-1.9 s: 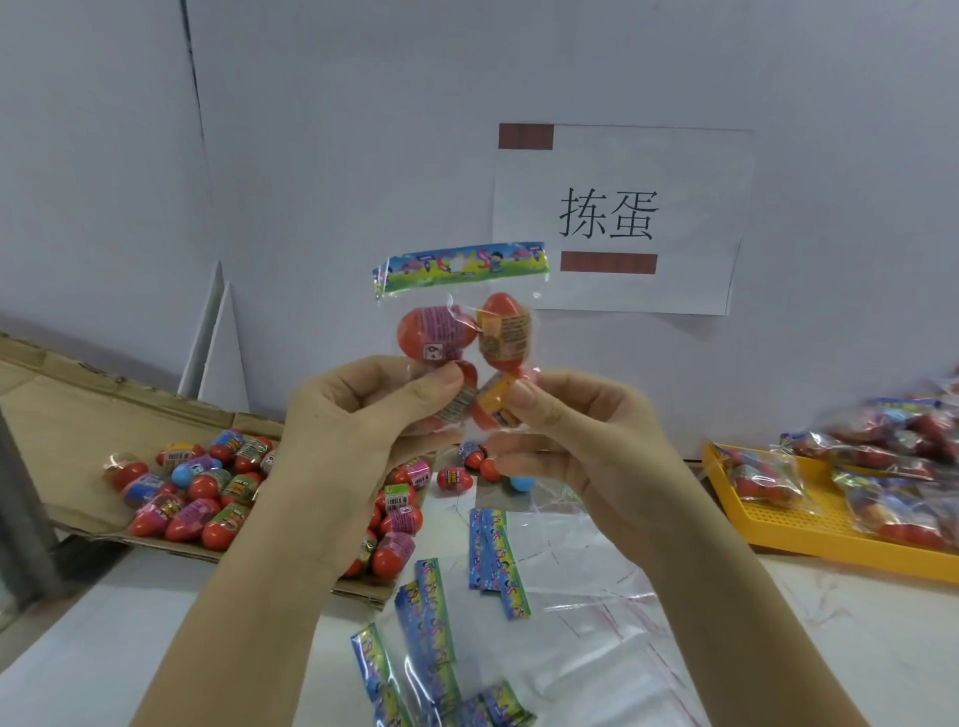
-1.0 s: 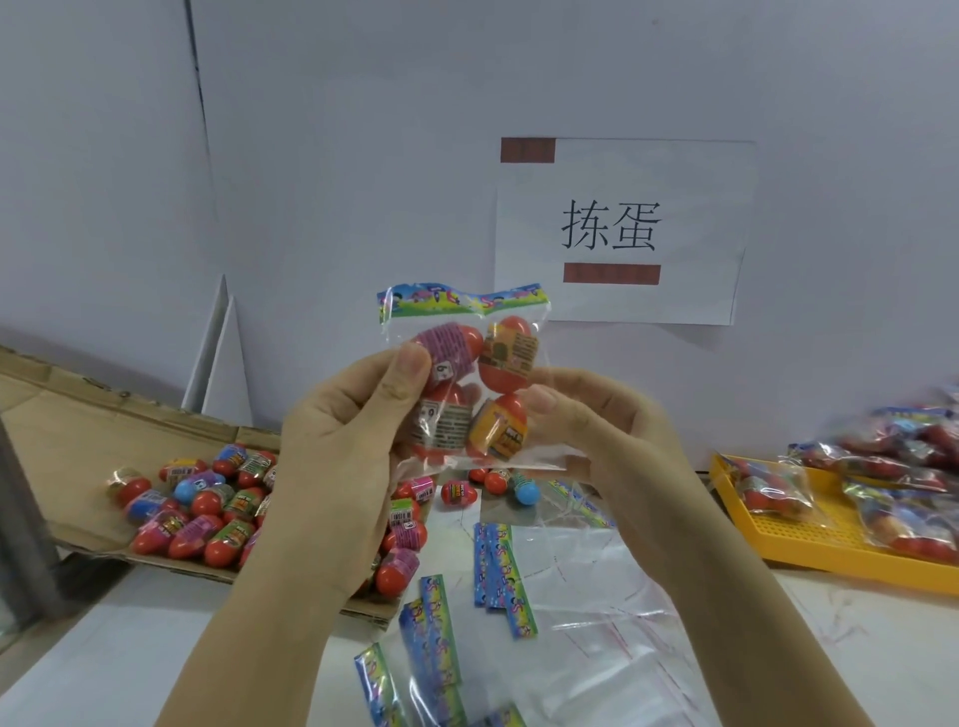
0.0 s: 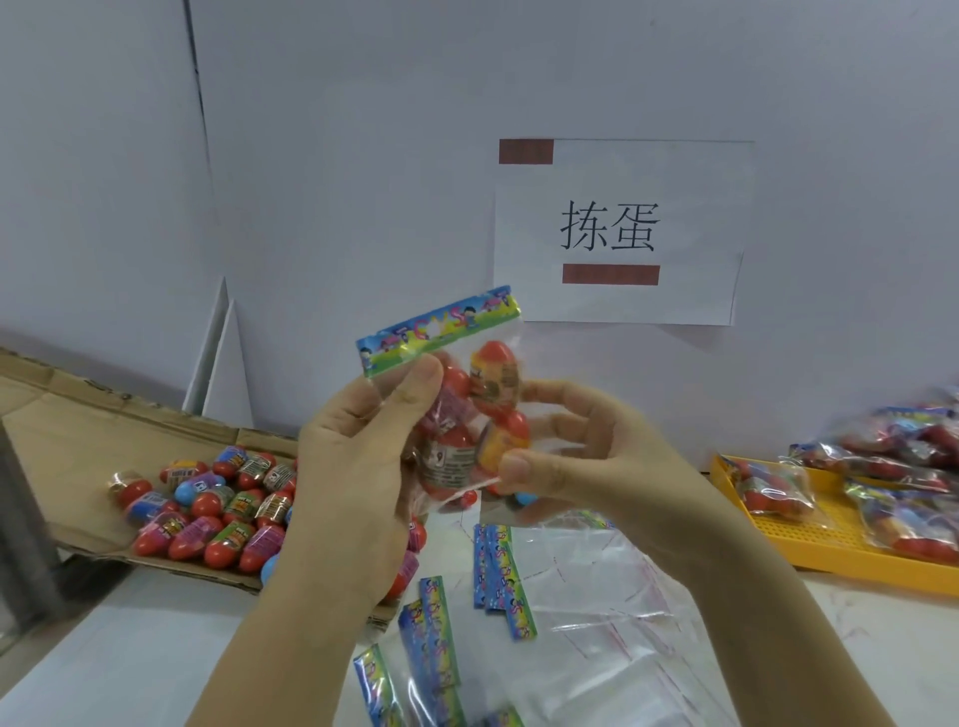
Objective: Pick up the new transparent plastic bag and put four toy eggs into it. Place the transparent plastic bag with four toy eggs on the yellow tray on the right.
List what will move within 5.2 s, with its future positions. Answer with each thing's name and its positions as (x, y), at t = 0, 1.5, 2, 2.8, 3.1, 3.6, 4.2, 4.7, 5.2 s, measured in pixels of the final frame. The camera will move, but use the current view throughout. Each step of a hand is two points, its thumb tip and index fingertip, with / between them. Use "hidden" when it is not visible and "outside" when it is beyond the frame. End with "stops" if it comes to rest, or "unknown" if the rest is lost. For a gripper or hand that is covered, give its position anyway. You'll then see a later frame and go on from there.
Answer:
clear plastic bag with colorful header: hidden hidden hidden (456, 662) (482, 702) (532, 711) (492, 624) (616, 544) (582, 589)
empty clear plastic bag with colorful header: hidden hidden hidden (458, 639) (480, 667) (584, 586) (660, 649) stops

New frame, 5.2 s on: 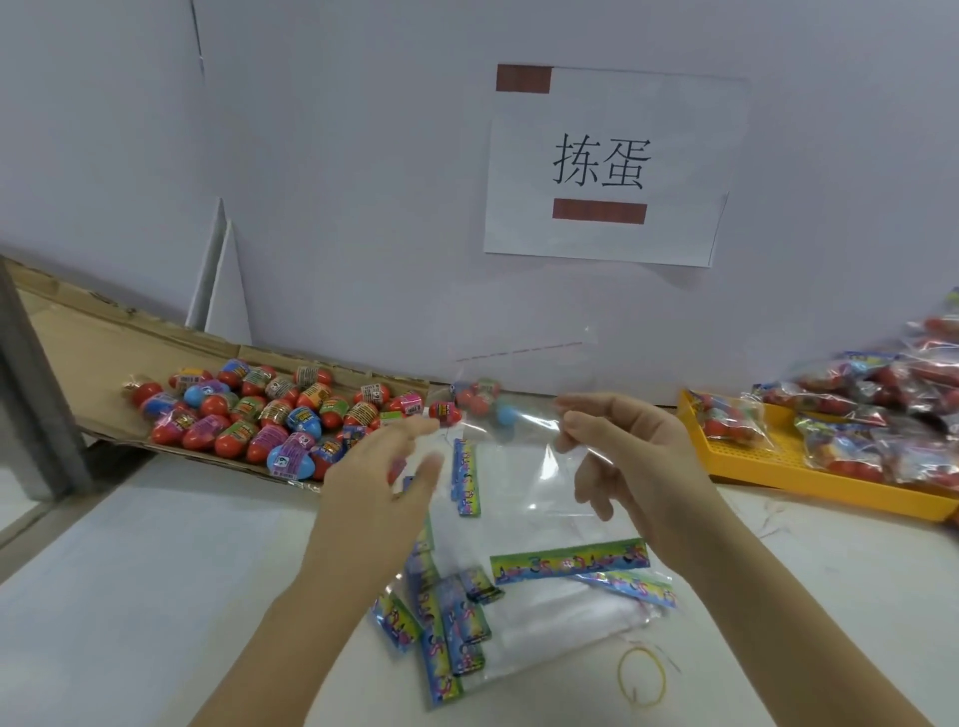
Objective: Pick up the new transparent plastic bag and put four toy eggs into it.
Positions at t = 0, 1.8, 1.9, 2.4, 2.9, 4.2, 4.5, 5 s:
clear plastic bag with colorful header: (542, 465) (367, 441) (368, 441) (389, 469) (396, 477) (389, 469) (403, 434) (337, 388)
red toy egg with purple wrapper: hidden hidden (396, 496) (422, 324) (401, 382) (386, 454) (368, 419) (309, 398)
left hand: (438, 452)/(449, 423) (380, 424)/(379, 411) (381, 425)/(379, 414) (417, 447)/(403, 412) (417, 433)/(420, 392) (367, 406)/(384, 389) (385, 417)/(410, 416) (327, 397)/(343, 389)
right hand: (562, 423)/(553, 414) (372, 473)/(366, 473) (380, 438)/(383, 433) (438, 331)/(434, 308) (413, 393)/(401, 360) (397, 423)/(396, 442) (397, 405)/(396, 408) (400, 470)/(422, 480)

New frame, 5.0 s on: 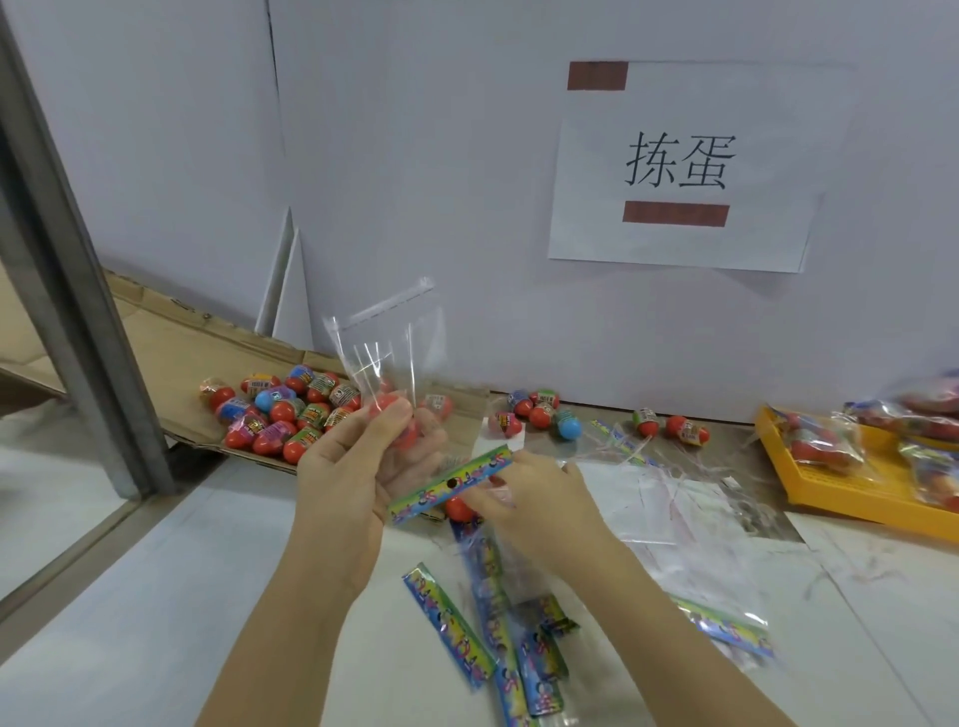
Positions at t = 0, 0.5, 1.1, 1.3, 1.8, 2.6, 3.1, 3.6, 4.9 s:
clear plastic bag with colorful header: (412, 405) (439, 415) (516, 445) (520, 449) (524, 462) (512, 427) (491, 419) (496, 440) (463, 401)
red toy egg with purple wrapper: (394, 420) (418, 424) (491, 457) (493, 465) (500, 474) (476, 448) (469, 439) (484, 474) (446, 434)
red toy egg with purple wrapper: (470, 505) (588, 379) (569, 309) (587, 315) (574, 392) (518, 412) (502, 396) (521, 440) (496, 426)
left hand: (404, 414)/(417, 405) (430, 421)/(438, 404) (520, 482)/(515, 431) (525, 489)/(518, 437) (533, 505)/(527, 446) (527, 465)/(507, 404) (491, 445)/(487, 401) (493, 440)/(507, 417) (470, 426)/(469, 395)
right hand: (466, 486)/(486, 496) (565, 389)/(596, 352) (568, 311)/(580, 286) (575, 327)/(561, 283) (556, 396)/(533, 366) (554, 349)/(542, 325) (478, 400)/(484, 380) (481, 391)/(491, 335) (483, 396)/(493, 416)

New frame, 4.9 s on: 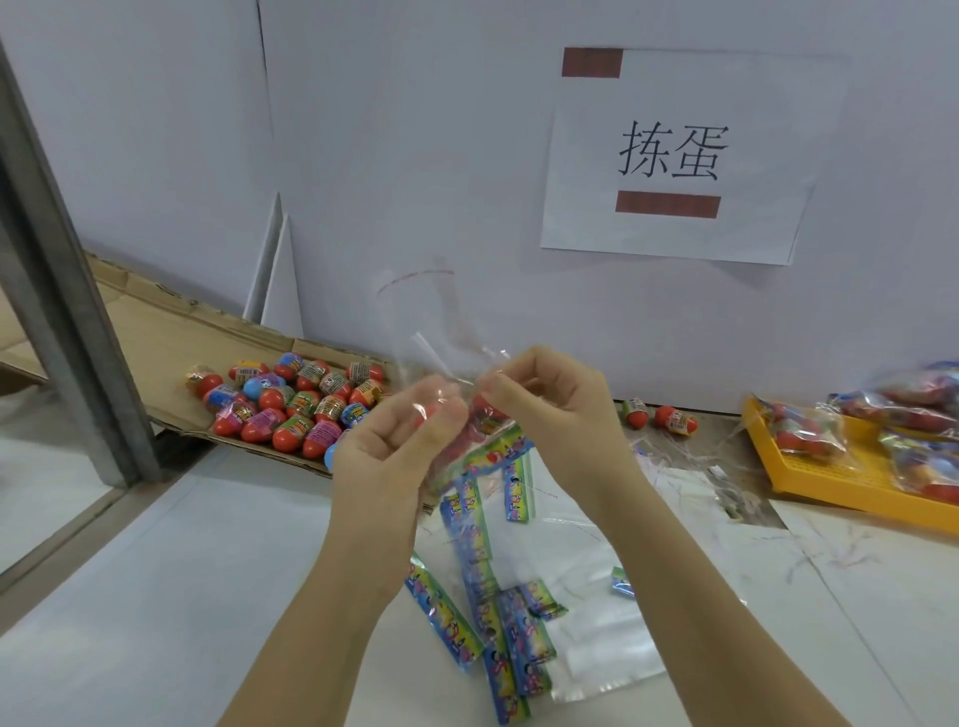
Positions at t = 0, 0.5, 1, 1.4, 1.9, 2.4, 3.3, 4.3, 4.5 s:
clear plastic bag with colorful header: (454, 387) (414, 376) (405, 413) (326, 406) (427, 447) (484, 460) (492, 477) (500, 491) (485, 519)
red toy egg with purple wrapper: (437, 420) (409, 416) (413, 452) (409, 455) (404, 459) (447, 487) (467, 507) (478, 518) (463, 566)
red toy egg with purple wrapper: (487, 412) (456, 395) (446, 420) (442, 440) (439, 463) (487, 488) (503, 505) (515, 510) (503, 554)
red toy egg with pink wrapper: hidden hidden hidden (491, 455) (543, 341) (507, 373) (511, 381) (488, 403) (492, 392)
left hand: (461, 412)/(460, 382) (432, 402)/(430, 373) (479, 445)/(455, 394) (385, 414)/(370, 380) (479, 452)/(431, 373) (536, 477)/(510, 409) (466, 409)/(451, 356) (489, 435)/(451, 350) (512, 491)/(433, 350)
right hand: (475, 382)/(484, 402) (461, 386)/(455, 380) (459, 397)/(459, 402) (496, 457)/(487, 415) (527, 351)/(538, 291) (489, 391)/(493, 355) (500, 369)/(510, 340) (477, 412)/(480, 379) (479, 405)/(489, 371)

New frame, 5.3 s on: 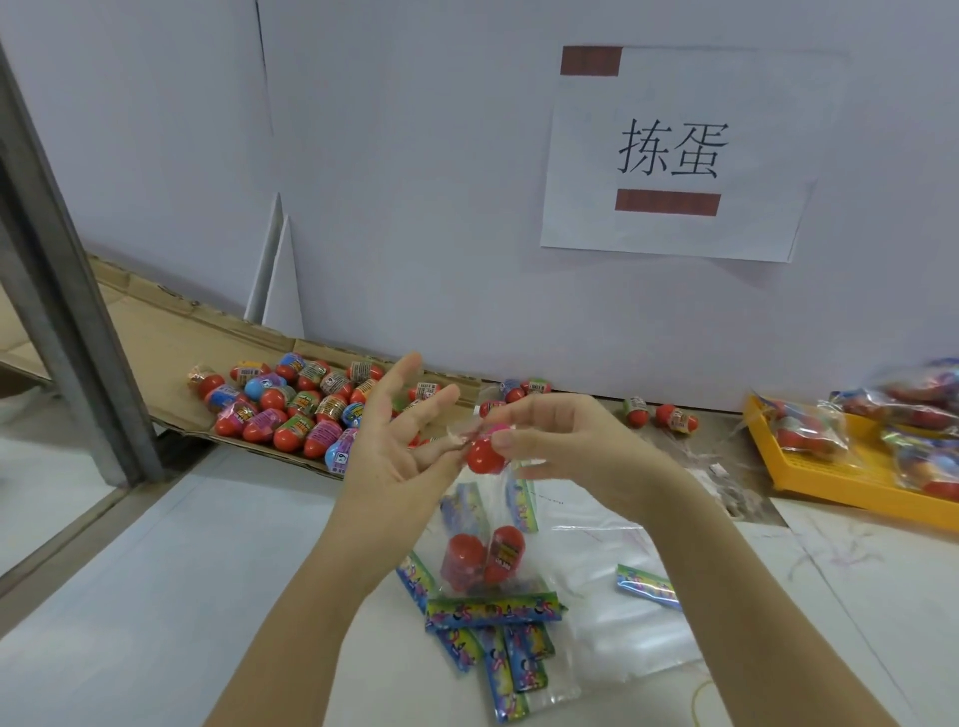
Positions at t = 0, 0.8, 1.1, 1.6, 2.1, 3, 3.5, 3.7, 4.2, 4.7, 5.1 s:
clear plastic bag with colorful header: (487, 532) (511, 479) (511, 487) (507, 483) (493, 494) (410, 437) (428, 447) (452, 457) (471, 454) (485, 479) (488, 472)
red toy egg with purple wrapper: (465, 561) (464, 496) (482, 519) (480, 515) (471, 524) (389, 468) (404, 478) (419, 492) (435, 494) (453, 508) (452, 496)
red toy egg with purple wrapper: (503, 553) (509, 513) (528, 517) (525, 507) (513, 520) (438, 452) (446, 465) (459, 480) (485, 488) (506, 517) (507, 513)
red toy egg with pink wrapper: (489, 445) (522, 387) (506, 416) (485, 428) (477, 446) (384, 396) (404, 404) (426, 422) (469, 445) (498, 476) (472, 470)
red toy egg with green wrapper: hidden hidden hidden hidden hidden hidden (516, 376) (547, 298) (499, 391) (514, 421) (490, 419)
left hand: (470, 451)/(429, 351) (515, 467)/(530, 442) (520, 466)/(521, 449) (520, 450)/(512, 441) (510, 453)/(508, 406) (392, 399)/(409, 380) (418, 412)/(428, 384) (447, 428)/(448, 393) (457, 422)/(470, 386) (483, 437)/(500, 397) (526, 502)/(509, 446)
right hand: (482, 443)/(473, 434) (517, 411)/(512, 368) (501, 428)/(502, 395) (489, 403)/(475, 398) (483, 423)/(482, 430) (467, 489)/(446, 470) (523, 362)/(511, 341) (561, 281)/(556, 259) (488, 374)/(485, 361) (501, 401)/(495, 393) (488, 399)/(485, 393)

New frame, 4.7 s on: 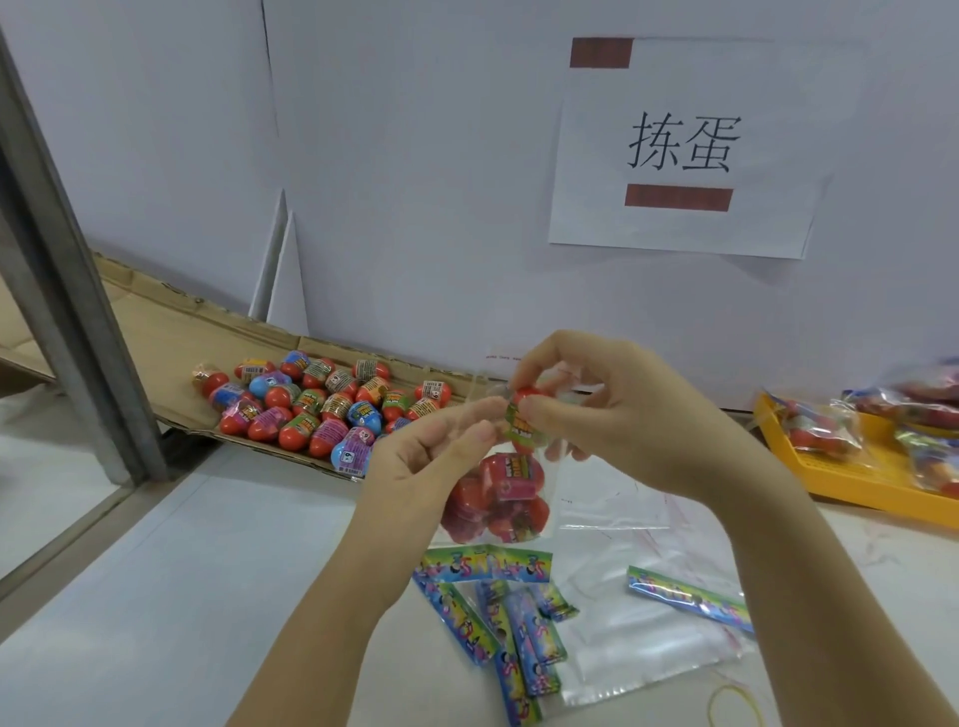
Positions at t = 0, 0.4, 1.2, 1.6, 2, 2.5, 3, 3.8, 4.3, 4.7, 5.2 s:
clear plastic bag with colorful header: (498, 480) (499, 472) (512, 456) (509, 465) (508, 459) (516, 480) (509, 452) (500, 455) (499, 467) (516, 490) (519, 502)
red toy egg with purple wrapper: (465, 510) (464, 497) (462, 474) (468, 479) (463, 475) (478, 487) (473, 492) (464, 500) (463, 512) hidden hidden
red toy egg with purple wrapper: (520, 519) (520, 514) (520, 506) (520, 513) (513, 508) (531, 522) (522, 502) (528, 497) (524, 504) (525, 529) (522, 535)
red toy egg with pink wrapper: (511, 477) (483, 470) (486, 439) (498, 448) (510, 384) (510, 433) (485, 426) (472, 441) (466, 443) hidden hidden
red toy egg with green wrapper: (526, 420) (502, 418) (540, 434) (543, 440) (533, 451) (556, 480) (535, 451) (528, 443) (522, 450) (531, 479) (534, 491)
left hand: (495, 436)/(513, 395) (538, 503)/(522, 446) (535, 490)/(512, 400) (546, 490)/(514, 393) (541, 486)/(516, 407) (549, 494)/(547, 442) (533, 460)/(525, 411) (472, 419)/(493, 399) (446, 397)/(441, 345) (495, 421)/(493, 350) (500, 439)/(509, 363)
right hand: (514, 399)/(508, 392) (500, 398)/(497, 392) (520, 362)/(509, 405) (505, 468)/(487, 441) (520, 410)/(513, 368) (543, 422)/(477, 406) (534, 403)/(507, 325) (503, 362)/(494, 381) (517, 352)/(541, 307) (501, 361)/(493, 351) (526, 349)/(520, 369)

